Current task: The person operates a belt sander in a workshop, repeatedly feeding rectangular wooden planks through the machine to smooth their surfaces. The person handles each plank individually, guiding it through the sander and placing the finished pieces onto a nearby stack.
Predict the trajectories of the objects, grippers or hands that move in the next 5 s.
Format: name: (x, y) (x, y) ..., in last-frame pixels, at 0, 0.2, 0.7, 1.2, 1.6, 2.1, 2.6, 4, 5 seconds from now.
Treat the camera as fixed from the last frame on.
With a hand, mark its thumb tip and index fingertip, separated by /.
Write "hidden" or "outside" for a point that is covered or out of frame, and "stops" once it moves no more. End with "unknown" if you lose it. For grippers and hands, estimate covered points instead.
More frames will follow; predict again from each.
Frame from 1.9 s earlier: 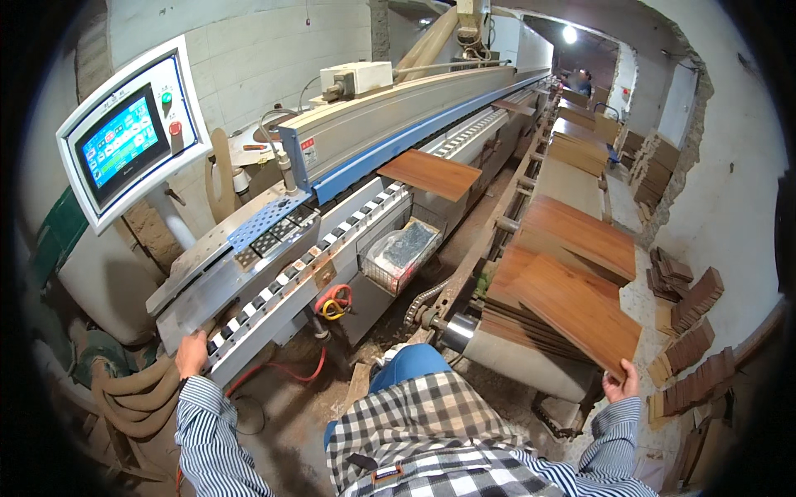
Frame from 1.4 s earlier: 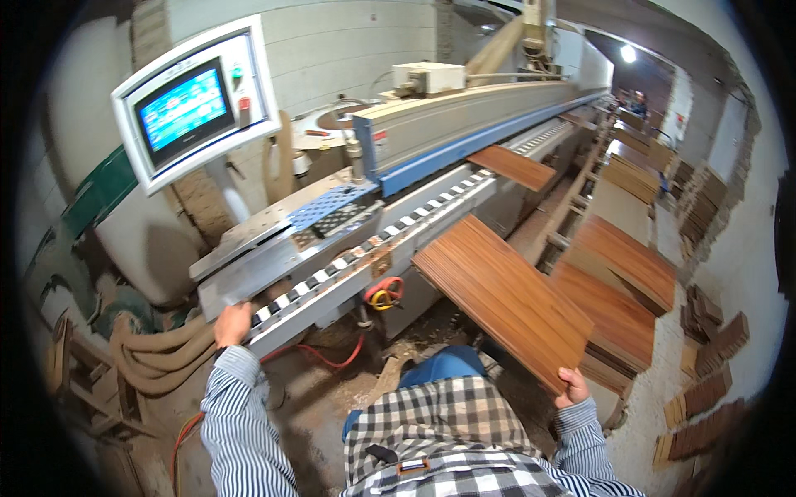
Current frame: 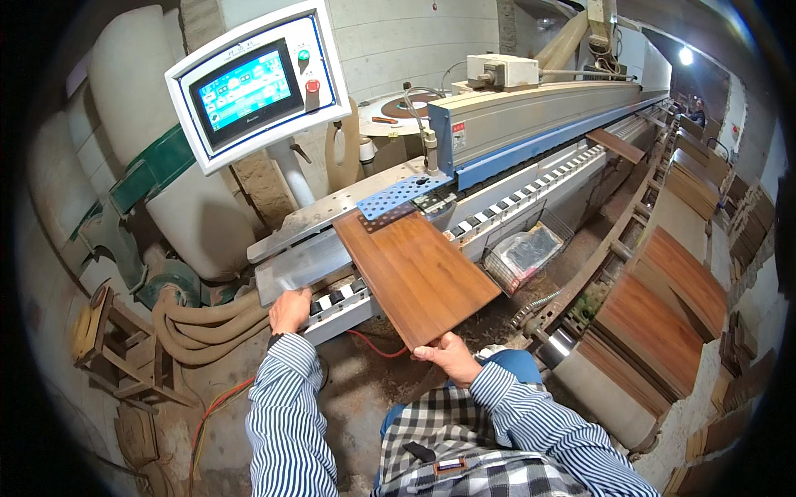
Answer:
brown wooden plank: (413, 273) (426, 268) (463, 248) (595, 194) stops
brown wooden plank: (650, 329) (650, 329) (650, 329) (650, 329) (653, 332) (657, 355) (557, 312) (397, 275) (504, 233)
right hand: (417, 351)/(414, 334) (431, 341)/(430, 328) (475, 311)/(469, 321) (588, 297)/(580, 302) (688, 379)/(693, 374) (677, 423)/(678, 416) (611, 384)/(605, 365) (402, 332)/(394, 334) (507, 263)/(499, 271)

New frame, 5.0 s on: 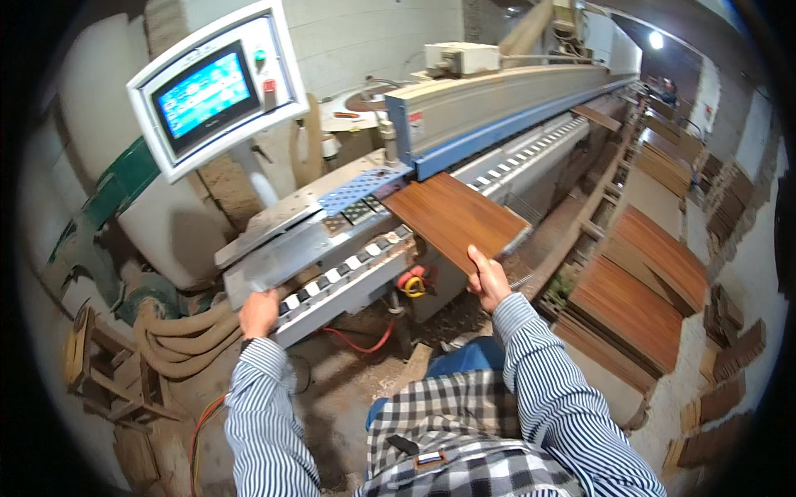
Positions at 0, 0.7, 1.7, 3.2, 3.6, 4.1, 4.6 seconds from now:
brown wooden plank: (455, 219) (587, 119) stops
brown wooden plank: (627, 311) (626, 312) (427, 284) (357, 256) (412, 232) (547, 124) (547, 124)
right hand: (471, 250)/(465, 258) (671, 357)/(669, 361) (502, 335)/(492, 320) (406, 298)/(402, 303) (447, 265)/(444, 272) (644, 307)/(650, 301) (674, 369)/(669, 372)

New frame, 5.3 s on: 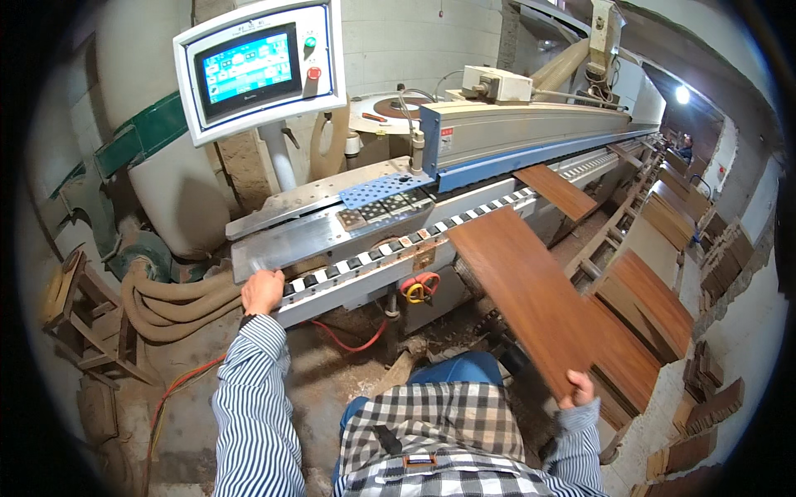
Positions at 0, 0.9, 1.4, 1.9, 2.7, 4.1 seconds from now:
brown wooden plank: (527, 296) (373, 269) (375, 266) (394, 262) (476, 230) (476, 230)
brown wooden plank: (621, 352) (621, 352) (621, 352) (621, 352) (621, 352) (508, 309)
right hand: (571, 376)/(567, 354) (366, 342)/(356, 335) (370, 325)/(370, 340) (395, 311)/(391, 322) (528, 289)/(521, 287) (556, 382)/(551, 367)

